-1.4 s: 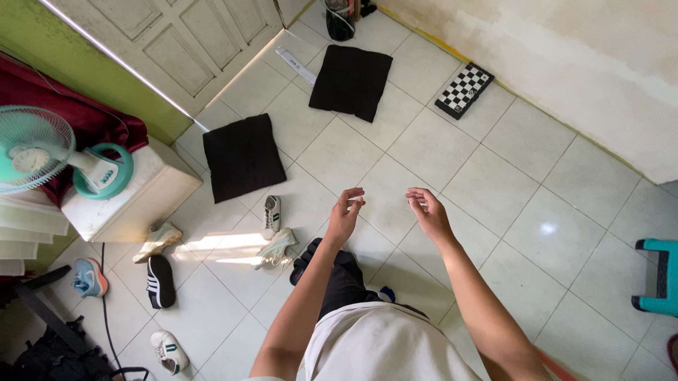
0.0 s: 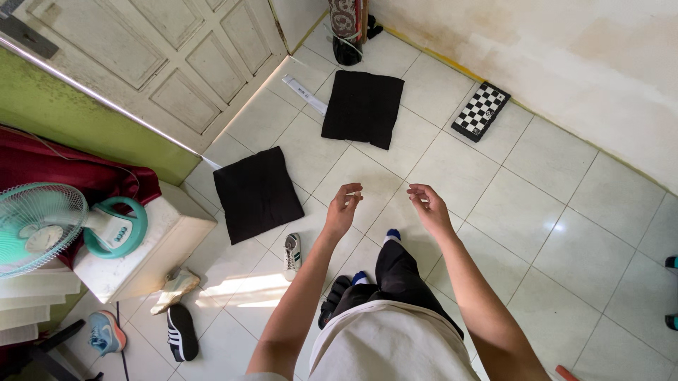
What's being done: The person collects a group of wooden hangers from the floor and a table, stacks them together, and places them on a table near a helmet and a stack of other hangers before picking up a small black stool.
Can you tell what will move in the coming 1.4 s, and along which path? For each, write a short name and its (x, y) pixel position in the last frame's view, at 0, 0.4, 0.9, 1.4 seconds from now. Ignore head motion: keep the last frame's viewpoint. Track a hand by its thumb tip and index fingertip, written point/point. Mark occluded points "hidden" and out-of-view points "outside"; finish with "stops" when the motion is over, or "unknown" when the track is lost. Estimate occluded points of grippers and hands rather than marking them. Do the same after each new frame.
left hand: (356, 194)/(358, 186) (366, 169)/(368, 160) (378, 128)/(379, 121) (376, 112)/(379, 114)
right hand: (412, 197)/(409, 189) (419, 169)/(416, 163) (423, 127)/(420, 122) (421, 120)/(418, 116)

